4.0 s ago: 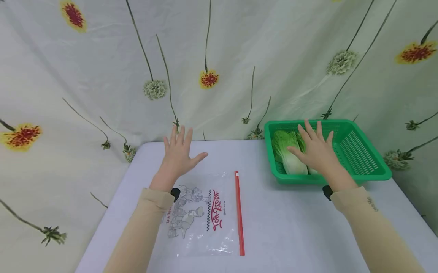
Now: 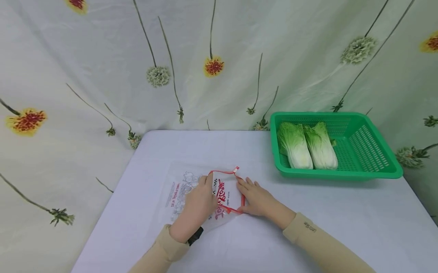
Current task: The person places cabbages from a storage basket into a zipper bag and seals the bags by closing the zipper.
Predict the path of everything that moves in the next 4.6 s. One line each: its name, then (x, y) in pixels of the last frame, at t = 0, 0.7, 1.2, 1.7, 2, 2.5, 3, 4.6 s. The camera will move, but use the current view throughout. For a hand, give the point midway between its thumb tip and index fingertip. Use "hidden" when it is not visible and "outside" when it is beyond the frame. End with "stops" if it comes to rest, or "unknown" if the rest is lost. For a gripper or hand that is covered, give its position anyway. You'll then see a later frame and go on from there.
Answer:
clear Toy Story zipper bag: (209, 197) (219, 168) (225, 169) (229, 167) (227, 164) (224, 162) (223, 163) (242, 183)
napa cabbage: (296, 146) (296, 146) (296, 146) (296, 146) (296, 146) (291, 143) (290, 143) (224, 168)
left hand: (204, 183) (188, 163) (195, 164) (203, 164) (202, 165) (202, 164) (202, 164) (215, 164)
right hand: (229, 196) (235, 165) (240, 165) (257, 143) (290, 130) (288, 139) (290, 139) (238, 160)

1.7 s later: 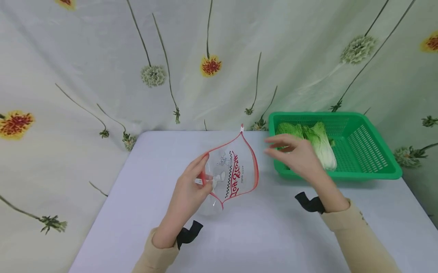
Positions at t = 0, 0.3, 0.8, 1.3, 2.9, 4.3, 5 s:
clear Toy Story zipper bag: (229, 173) (228, 170) (226, 169) (227, 169) (244, 191) (240, 188) (236, 187)
napa cabbage: (290, 133) (290, 133) (289, 145) (287, 145) (225, 179) (242, 191) (235, 186)
left hand: (201, 168) (200, 168) (200, 168) (200, 168) (214, 168) (211, 167) (192, 161)
right hand: (257, 145) (289, 131) (287, 140) (289, 139) (238, 165) (263, 159) (252, 145)

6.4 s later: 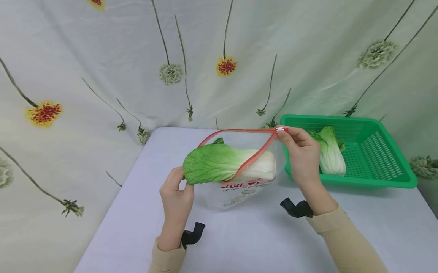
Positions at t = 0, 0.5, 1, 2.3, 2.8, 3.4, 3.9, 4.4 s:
clear Toy Story zipper bag: (240, 174) (249, 182) (251, 186) (250, 171) (259, 181) (265, 180) (259, 184) (258, 191)
napa cabbage: (229, 164) (245, 170) (246, 192) (243, 178) (252, 188) (258, 190) (247, 194) (248, 197)
left hand: (186, 170) (201, 172) (211, 177) (187, 137) (202, 150) (202, 150) (203, 155) (209, 167)
right hand: (271, 129) (268, 140) (274, 144) (304, 143) (298, 152) (305, 153) (300, 159) (298, 169)

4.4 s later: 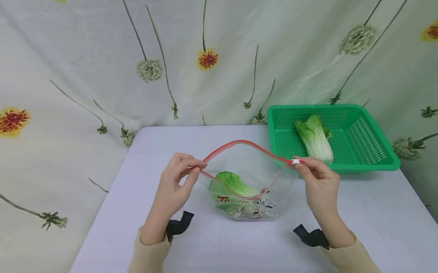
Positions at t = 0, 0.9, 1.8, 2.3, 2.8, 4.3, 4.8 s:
clear Toy Story zipper bag: (246, 187) (246, 190) (248, 190) (247, 189) (247, 188) (246, 198) (249, 196)
napa cabbage: (315, 139) (315, 139) (315, 139) (310, 136) (306, 133) (228, 182) (240, 184)
left hand: (195, 167) (205, 168) (206, 170) (205, 170) (204, 169) (210, 166) (204, 166)
right hand: (286, 161) (288, 165) (309, 130) (305, 142) (305, 134) (245, 177) (249, 172)

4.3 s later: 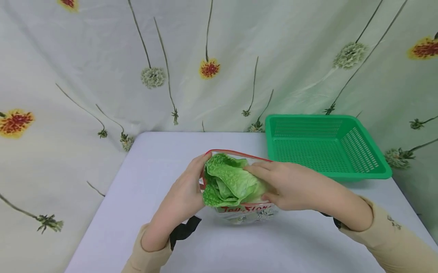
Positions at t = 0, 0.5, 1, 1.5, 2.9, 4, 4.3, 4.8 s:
clear Toy Story zipper bag: (245, 203) (248, 201) (250, 197) (249, 193) (247, 194) (251, 205) (248, 207) (256, 210)
napa cabbage: (237, 200) (237, 200) (237, 200) (242, 211) (243, 213) (247, 226) (245, 228) (249, 234)
napa cabbage: (234, 182) (244, 181) (252, 185) (253, 184) (249, 195) (255, 208) (253, 208) (275, 212)
left hand: (211, 171) (205, 171) (203, 171) (198, 170) (186, 164) (178, 169) (196, 157) (284, 167)
right hand: (245, 182) (248, 178) (285, 179) (285, 167) (289, 166) (294, 172) (290, 173) (285, 173)

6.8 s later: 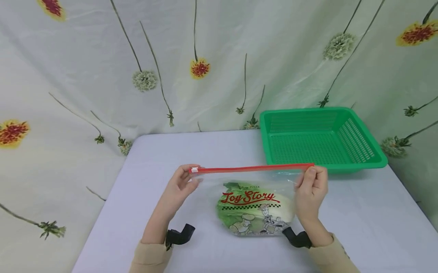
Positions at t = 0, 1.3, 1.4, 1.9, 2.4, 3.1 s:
clear Toy Story zipper bag: (253, 201) (252, 205) (252, 204) (249, 207) (228, 205) (229, 206)
napa cabbage: (252, 222) (251, 229) (250, 227) (247, 236) (228, 235) (227, 233)
napa cabbage: (256, 201) (255, 202) (254, 202) (251, 205) (232, 202) (231, 201)
left hand: (194, 176) (201, 186) (200, 186) (200, 198) (180, 197) (186, 193)
right hand: (299, 170) (287, 188) (286, 188) (276, 189) (252, 183) (252, 185)

